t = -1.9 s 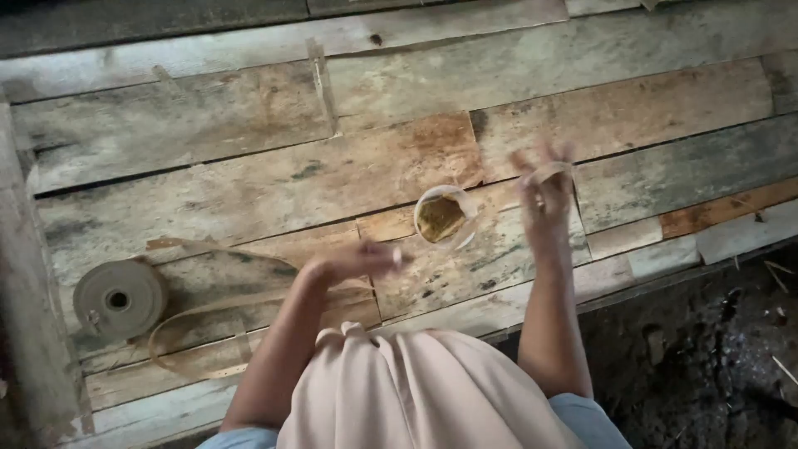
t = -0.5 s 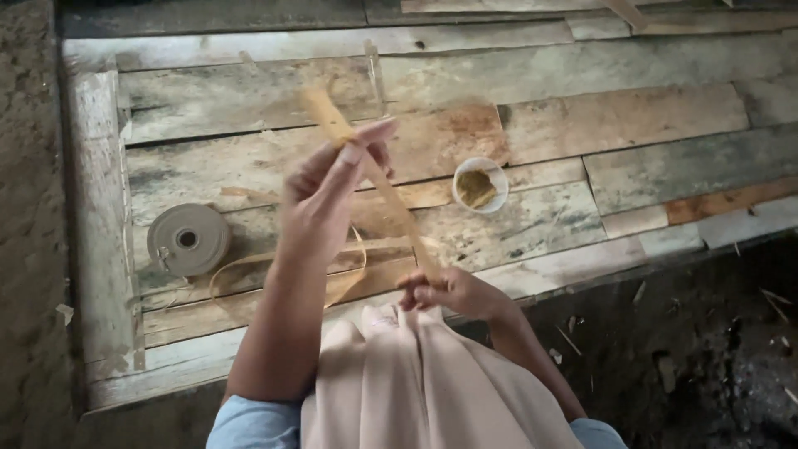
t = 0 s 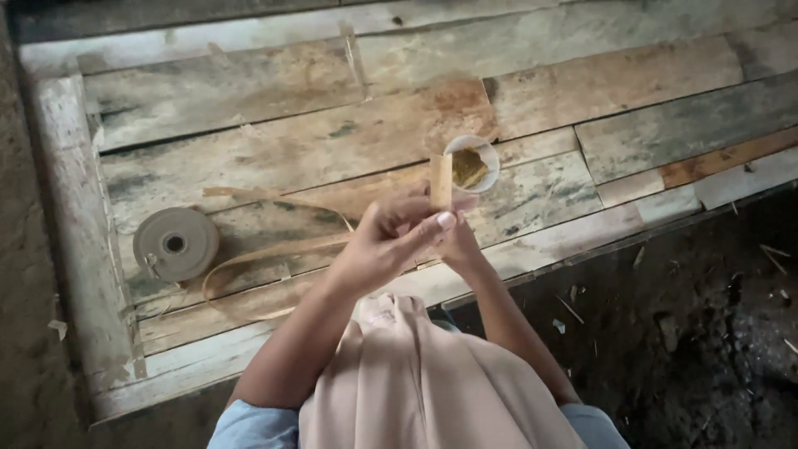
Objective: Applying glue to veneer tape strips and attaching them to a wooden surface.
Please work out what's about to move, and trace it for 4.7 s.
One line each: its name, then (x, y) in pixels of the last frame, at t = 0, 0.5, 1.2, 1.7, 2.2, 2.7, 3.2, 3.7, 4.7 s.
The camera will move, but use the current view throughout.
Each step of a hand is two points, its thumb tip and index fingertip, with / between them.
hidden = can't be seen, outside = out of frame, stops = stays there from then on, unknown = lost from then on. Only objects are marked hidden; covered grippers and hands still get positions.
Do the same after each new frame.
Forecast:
long tan veneer tape strip: (440, 187) (438, 207) (378, 295) (380, 295) (382, 295) (382, 296) (383, 298) (382, 297) (408, 210)
left hand: (459, 218)/(469, 223) (455, 230)/(461, 238) (386, 242)/(388, 228) (374, 249)/(381, 234) (373, 249)/(378, 239) (372, 253)/(375, 240) (380, 252)/(376, 237) (378, 252)/(376, 239) (417, 166)/(422, 166)
right hand: (433, 212)/(414, 205) (411, 237)/(412, 224) (400, 249)/(404, 237) (402, 240)/(405, 231) (407, 253)/(414, 247) (405, 253)/(414, 246) (413, 247)/(413, 238) (412, 250)/(415, 242) (430, 222)/(402, 232)

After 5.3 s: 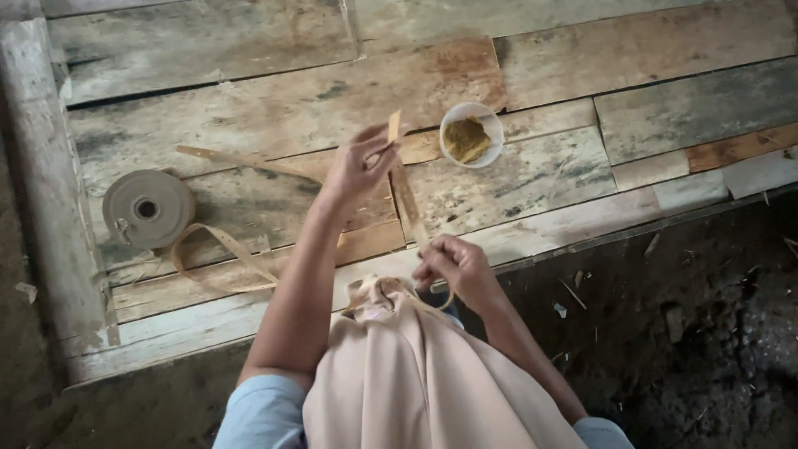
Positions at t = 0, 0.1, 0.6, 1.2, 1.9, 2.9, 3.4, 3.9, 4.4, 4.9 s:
long tan veneer tape strip: (411, 215) (413, 215) (415, 224) (409, 217) (397, 194) (398, 195) (398, 194) (399, 196) stops
left hand: (404, 148)/(404, 141) (394, 152)/(392, 161) (395, 163)/(393, 163) (397, 156)/(398, 161) (379, 131)/(379, 134) (377, 132)/(379, 128) (380, 133)/(361, 97) (373, 122)/(369, 119) (384, 142)/(385, 126) (385, 150)/(384, 126)
right hand: (424, 251)/(422, 259) (428, 250)/(424, 256) (424, 252)/(421, 261) (421, 242)/(419, 250) (408, 220)/(405, 229) (406, 226)/(404, 234) (404, 224)/(402, 234) (405, 225)/(403, 233) (404, 225)/(401, 237) (407, 220)/(405, 231)

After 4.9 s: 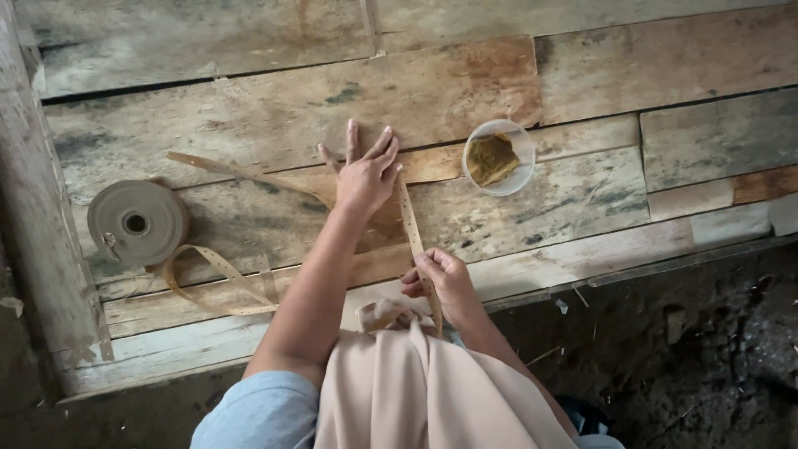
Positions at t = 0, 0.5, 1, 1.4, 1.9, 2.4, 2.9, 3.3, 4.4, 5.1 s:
long tan veneer tape strip: (411, 231) (409, 232) (408, 233) (409, 235) (412, 246) (418, 260) (419, 264) (427, 295) (426, 302) (299, 299)
left hand: (398, 169)/(398, 141) (397, 183)/(397, 142) (403, 185)/(404, 161) (408, 197)/(407, 172) (410, 221)/(413, 192) (413, 223)/(412, 196) (413, 234)/(413, 195) (415, 244)/(418, 214) (424, 284)/(419, 230) (411, 281)/(420, 230)
right hand: (418, 255)/(414, 265) (410, 256)/(410, 269) (408, 257)/(405, 268) (410, 257)/(407, 269) (400, 259)/(401, 271) (416, 276)/(418, 279) (428, 276)/(432, 289) (427, 276)/(431, 291) (425, 297)/(429, 309) (400, 299)/(407, 304)

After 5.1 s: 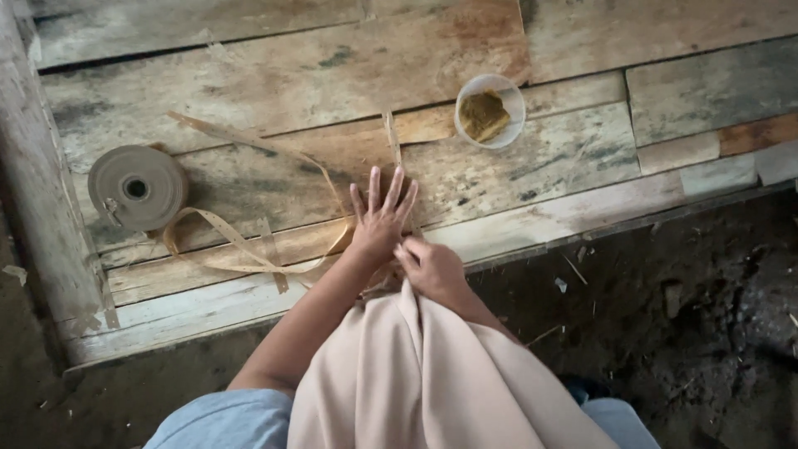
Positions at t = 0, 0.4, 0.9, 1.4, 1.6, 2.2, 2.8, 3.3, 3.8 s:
long tan veneer tape strip: (299, 268) (296, 269) (299, 257) (316, 252) (287, 236) stops
left hand: (409, 239)/(415, 186) (423, 250)/(415, 187) (418, 250)/(414, 187) (393, 248)/(412, 188) (415, 251)/(414, 187) (393, 232)/(402, 179) (390, 179)/(379, 141) (385, 176)/(377, 139) (386, 174)/(377, 135)
right hand: (398, 251)/(405, 257) (467, 228)/(481, 191) (511, 207)/(508, 195) (469, 205)/(468, 189) (435, 253)/(433, 249) (419, 238)/(428, 186) (404, 107)/(406, 90) (403, 78)/(395, 64) (341, 75)/(347, 31)

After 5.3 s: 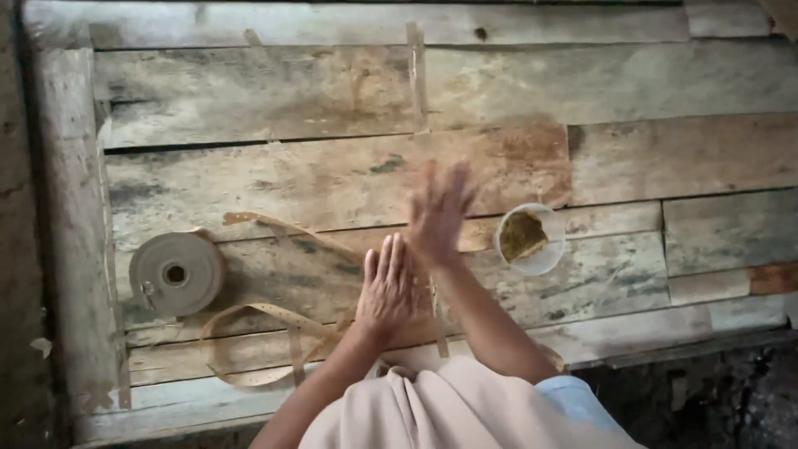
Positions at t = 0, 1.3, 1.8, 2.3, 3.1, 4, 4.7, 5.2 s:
left hand: (415, 282)/(410, 247) (408, 287)/(408, 248) (411, 285)/(421, 257) (412, 287)/(418, 254) (398, 294)/(411, 251) stops
right hand: (412, 190)/(430, 161) (424, 259)/(417, 238) (454, 262)/(466, 236) (446, 298)/(457, 273) (434, 261)/(459, 239) (423, 205)/(439, 178) (422, 167)/(444, 139) (412, 146)/(431, 116)

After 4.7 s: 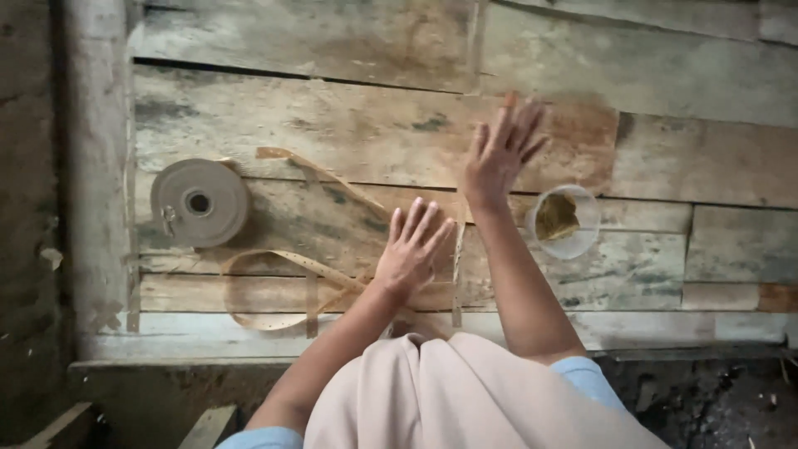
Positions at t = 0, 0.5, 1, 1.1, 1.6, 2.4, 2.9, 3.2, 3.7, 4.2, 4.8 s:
long tan veneer tape strip: (322, 269) (322, 269) (322, 269) (322, 269) (322, 269) (331, 276) (479, 272) (465, 301) (528, 317) (543, 223) (400, 312)
left hand: (420, 255)/(450, 218) (424, 253)/(452, 220) (424, 255)/(450, 221) (424, 258)/(446, 220) (420, 254)/(442, 218) (449, 309)/(453, 298) (360, 247)/(374, 240) (262, 240)/(238, 206) (639, 312)/(630, 293) (537, 238)/(536, 249) (590, 264)/(588, 281)
right hand: (469, 126)/(499, 98) (462, 101)/(490, 70) (465, 99)/(492, 70) (471, 116)/(489, 91) (454, 284)/(456, 269) (445, 328)/(444, 318) (560, 336)/(548, 323) (665, 296)/(672, 284) (679, 281)/(689, 278) (601, 251)/(604, 222) (538, 256)/(539, 219)

